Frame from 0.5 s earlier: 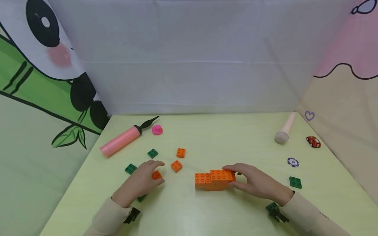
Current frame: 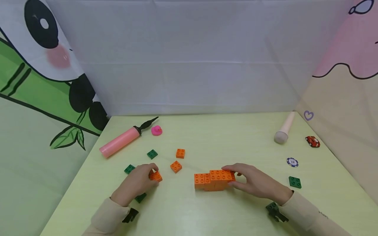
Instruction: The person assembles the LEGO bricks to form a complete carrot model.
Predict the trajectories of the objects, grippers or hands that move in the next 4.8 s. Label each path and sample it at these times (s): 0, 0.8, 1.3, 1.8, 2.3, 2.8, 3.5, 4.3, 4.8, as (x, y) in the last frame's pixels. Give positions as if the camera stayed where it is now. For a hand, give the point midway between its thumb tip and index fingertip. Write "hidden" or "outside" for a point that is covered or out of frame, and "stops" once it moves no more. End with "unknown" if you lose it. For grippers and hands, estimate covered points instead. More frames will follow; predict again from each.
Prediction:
orange square brick: (155, 176) (204, 176) (204, 176) (204, 176) (205, 176) (205, 175) (204, 175) hidden hidden
orange square brick: (176, 167) (176, 167) (176, 167) (176, 167) (176, 167) (176, 166) (198, 165) (222, 172) (221, 172)
left hand: (154, 177) (202, 175) (202, 175) (202, 176) (185, 167) (175, 166) (193, 164) (216, 172) (217, 172)

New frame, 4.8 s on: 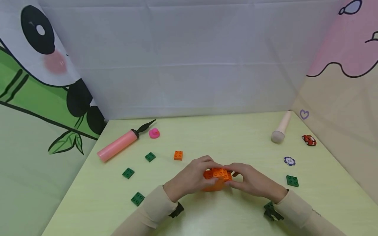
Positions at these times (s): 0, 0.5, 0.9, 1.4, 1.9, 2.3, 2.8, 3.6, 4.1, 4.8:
orange square brick: (178, 155) (178, 155) (178, 155) (179, 155) (181, 154) (198, 162) (207, 173) stops
left hand: (214, 173) (213, 172) (180, 150) (176, 155) (179, 153) (195, 162) (204, 172) stops

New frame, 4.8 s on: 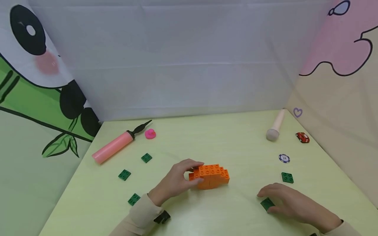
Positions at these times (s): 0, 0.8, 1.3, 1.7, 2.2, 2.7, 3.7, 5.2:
green square brick: (268, 204) (267, 198) (241, 160) (218, 166) (219, 168) stops
right hand: (255, 203) (256, 198) (232, 163) (209, 167) (210, 170) (210, 171) (210, 171) (275, 175)

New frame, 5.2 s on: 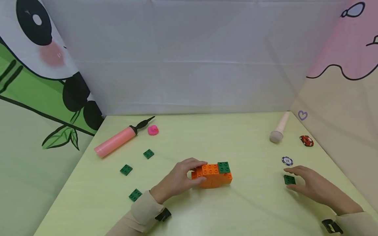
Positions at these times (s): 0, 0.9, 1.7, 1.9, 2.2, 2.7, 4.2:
green square brick: (289, 180) (261, 161) (213, 168) stops
left hand: (202, 171) (202, 171) (202, 171) (202, 171) (202, 171) (203, 171) (133, 194)
right hand: (278, 178) (252, 162) (205, 169) (204, 170) (204, 171) (212, 169) (218, 168)

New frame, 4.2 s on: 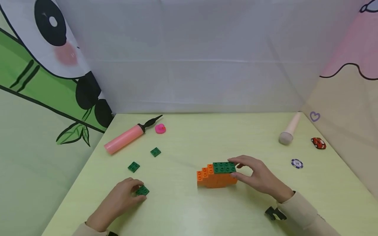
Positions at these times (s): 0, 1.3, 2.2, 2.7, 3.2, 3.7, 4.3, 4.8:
green square brick: (142, 191) (207, 167) (208, 167) (207, 167) (207, 167) stops
green square brick: (133, 167) (133, 167) (133, 166) (133, 166) (142, 165) (193, 163) (202, 165) (201, 165)
left hand: (141, 191) (207, 168) (160, 160) (133, 164) (141, 164) (191, 163) (202, 166) (201, 165)

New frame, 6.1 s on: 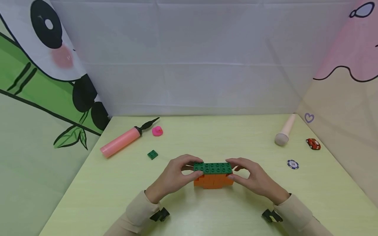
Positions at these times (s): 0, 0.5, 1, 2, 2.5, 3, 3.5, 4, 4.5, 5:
green square brick: (153, 155) (153, 155) (153, 155) (154, 154) (176, 149) (215, 157) (230, 166) stops
left hand: (198, 167) (198, 167) (197, 166) (149, 155) (171, 150) (209, 159) (223, 166) (225, 167) (225, 172) (224, 167)
right hand: (222, 168) (221, 168) (222, 168) (221, 168) (221, 167) (222, 168) (223, 175) stops

